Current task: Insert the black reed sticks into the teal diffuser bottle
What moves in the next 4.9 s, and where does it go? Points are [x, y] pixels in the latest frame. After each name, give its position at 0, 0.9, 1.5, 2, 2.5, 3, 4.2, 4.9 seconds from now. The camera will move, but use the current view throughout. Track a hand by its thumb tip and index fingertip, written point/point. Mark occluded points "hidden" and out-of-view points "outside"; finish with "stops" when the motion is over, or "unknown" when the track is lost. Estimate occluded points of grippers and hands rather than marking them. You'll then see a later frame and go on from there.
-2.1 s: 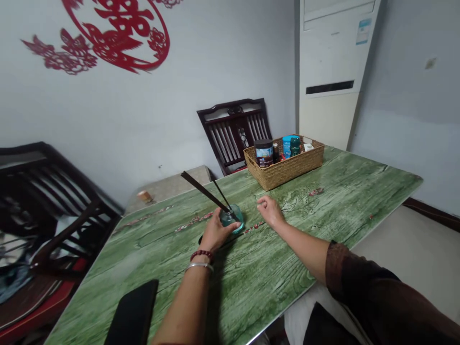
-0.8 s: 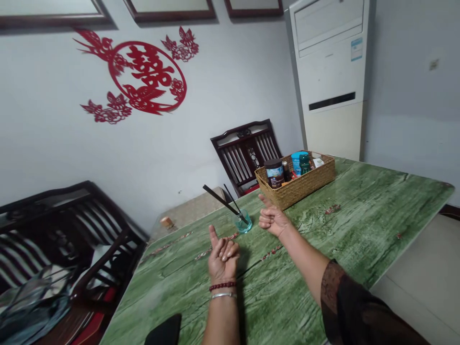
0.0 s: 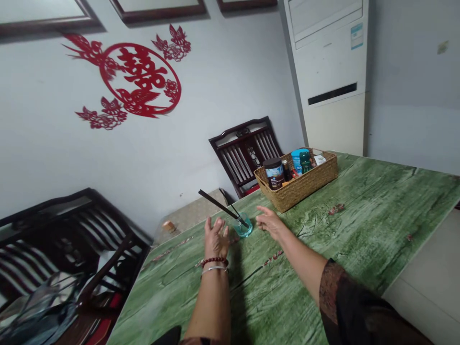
teal glass diffuser bottle: [243, 226] [258, 252] [267, 265] [267, 265] [267, 264] [264, 263] stops
silver ring cap: hidden [223, 279] [231, 277] [242, 254] [260, 255] [260, 254] [260, 258] [253, 261]
bunch of black reed sticks: [219, 204] [237, 214] [307, 226] [312, 221] stops
left hand: [222, 219]/[213, 215] [266, 250]/[257, 235] [238, 271]/[232, 265] [248, 256]/[236, 251] [268, 258]/[258, 247] [265, 261]/[255, 245] [266, 260]/[261, 249] [263, 259]/[263, 250]
right hand: [254, 218]/[254, 207] [234, 224]/[236, 232] [307, 227]/[307, 224] [310, 223]/[312, 217] [270, 282]/[262, 249] [263, 280]/[259, 249] [260, 284]/[259, 253] [257, 281]/[254, 251]

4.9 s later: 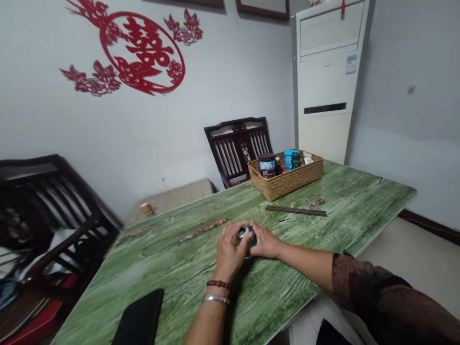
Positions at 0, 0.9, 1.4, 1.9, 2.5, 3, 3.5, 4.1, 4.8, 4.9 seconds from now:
silver ring cap: [243, 233] [242, 234] [242, 234] [241, 233] [241, 233] [242, 231] [209, 237] [210, 243] [210, 251] [210, 251]
left hand: [252, 233]/[252, 226] [228, 258]/[214, 280] [226, 249]/[218, 263] [244, 238]/[238, 217] [220, 230]/[226, 217] [240, 236]/[230, 216] [220, 237]/[209, 228] [230, 237]/[222, 220] [255, 247]/[245, 226] [255, 246]/[245, 226]
right hand: [242, 255]/[242, 230] [274, 220]/[286, 235] [271, 232]/[282, 246] [240, 259]/[241, 231] [239, 258]/[241, 231] [240, 258]/[241, 232] [239, 259]/[241, 231] [242, 261]/[241, 227] [297, 210]/[297, 212] [298, 210]/[297, 212]

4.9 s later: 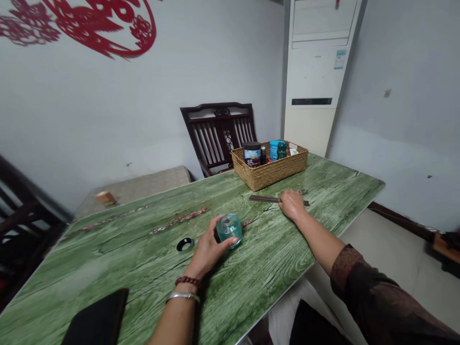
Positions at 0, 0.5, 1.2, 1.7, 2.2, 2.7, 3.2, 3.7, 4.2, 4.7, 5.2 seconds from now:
bunch of black reed sticks: [279, 200] [277, 201] [269, 206] stops
black reed stick: hidden hidden [275, 205] [255, 173] [226, 191] [212, 200] stops
black reed stick: hidden hidden hidden hidden hidden hidden hidden [273, 207] [268, 214] [276, 201] [262, 167]
right hand: [281, 201]/[281, 202] [280, 205]/[278, 205] [280, 209]/[279, 212] [253, 182]/[256, 179] [223, 197]/[228, 193] [267, 192]/[265, 195] [274, 205]/[273, 205] [277, 209]/[276, 208] [274, 216]/[274, 214] [271, 205]/[269, 206] [257, 175]/[261, 173]

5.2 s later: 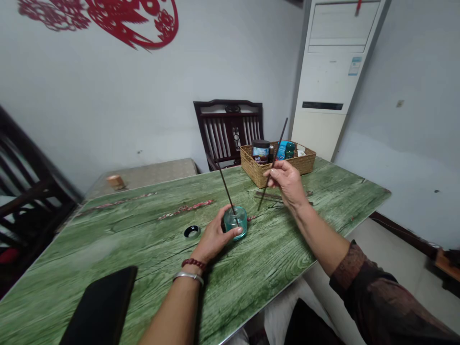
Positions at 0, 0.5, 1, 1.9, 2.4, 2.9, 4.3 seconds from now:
black reed stick: [273, 164] [235, 182] [227, 187] [227, 187] [227, 187] [227, 187] hidden
black reed stick: hidden hidden hidden [280, 205] [281, 196] [268, 161] [227, 187]
right hand: [269, 170]/[271, 169] [231, 186]/[236, 185] [280, 188]/[277, 190] [282, 205]/[281, 205] [280, 197]/[277, 195] [261, 170]/[264, 170] [284, 201]/[281, 198]

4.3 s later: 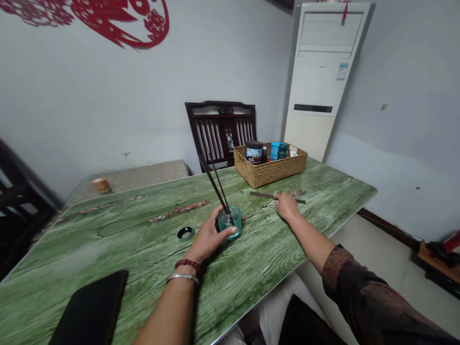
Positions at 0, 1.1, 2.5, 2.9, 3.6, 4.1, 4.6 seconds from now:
black reed stick: hidden [275, 204] [221, 186] [221, 186] hidden hidden hidden
right hand: [277, 201]/[274, 198] [276, 200]/[275, 202] [234, 191]/[233, 192] [280, 190]/[275, 189] [279, 199]/[276, 197] [278, 201]/[277, 200] [274, 194]/[272, 195]

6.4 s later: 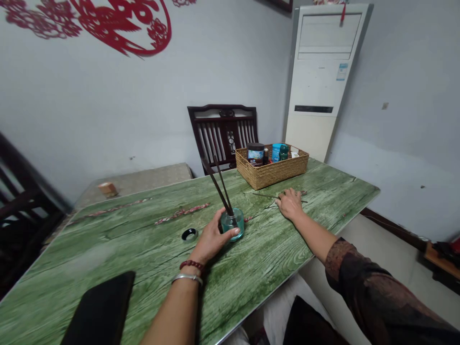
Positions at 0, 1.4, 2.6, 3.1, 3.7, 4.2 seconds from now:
teal glass diffuser bottle: [232, 224] [233, 225] [211, 196] [218, 192] [218, 192] [214, 194]
black reed stick: [278, 198] [228, 185] hidden hidden hidden hidden
left hand: [238, 229]/[229, 210] [239, 229]/[230, 209] [211, 195]/[196, 187] [185, 199]/[172, 187] [193, 204]/[187, 195] [222, 187]/[212, 184]
right hand: [276, 200]/[279, 198] [230, 191]/[232, 193] [246, 208]/[247, 205] [247, 175]/[241, 163] [243, 195]/[239, 186] [241, 185]/[241, 184]

